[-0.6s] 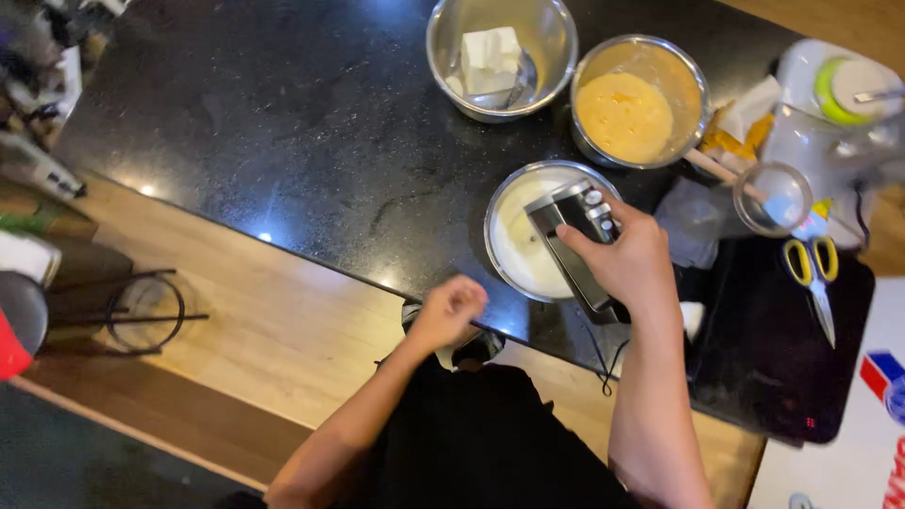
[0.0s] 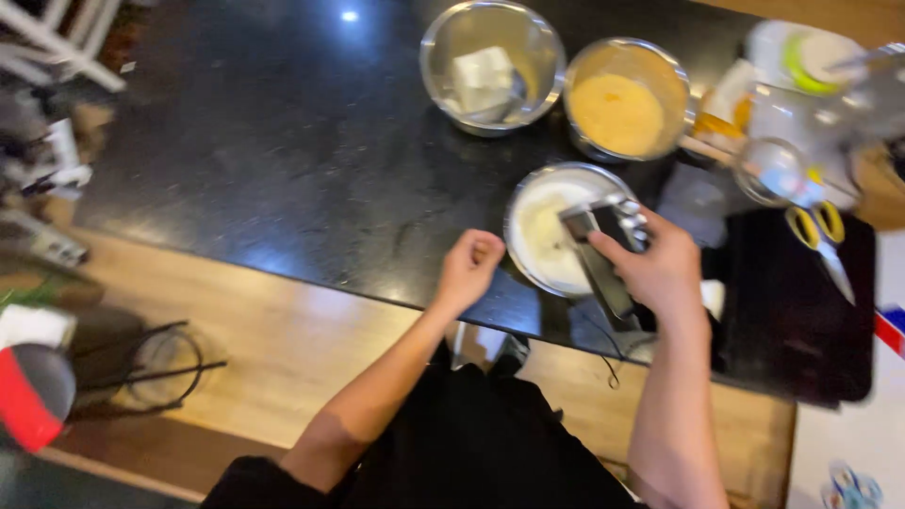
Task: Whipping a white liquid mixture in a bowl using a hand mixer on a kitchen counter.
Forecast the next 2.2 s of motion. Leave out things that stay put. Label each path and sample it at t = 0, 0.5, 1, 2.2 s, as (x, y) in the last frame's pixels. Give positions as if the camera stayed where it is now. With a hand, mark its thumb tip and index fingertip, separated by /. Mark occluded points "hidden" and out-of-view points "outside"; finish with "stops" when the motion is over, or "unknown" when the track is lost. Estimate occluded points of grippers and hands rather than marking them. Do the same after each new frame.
black and silver hand mixer: (611, 254) (592, 243) (594, 248) (601, 250)
left hand: (499, 247)/(496, 245) (577, 225)/(572, 176) (588, 235)/(588, 187) (487, 208)/(483, 214)
right hand: (591, 238)/(618, 209) (587, 217)/(608, 193) (602, 252)/(602, 203) (607, 251)/(629, 208)

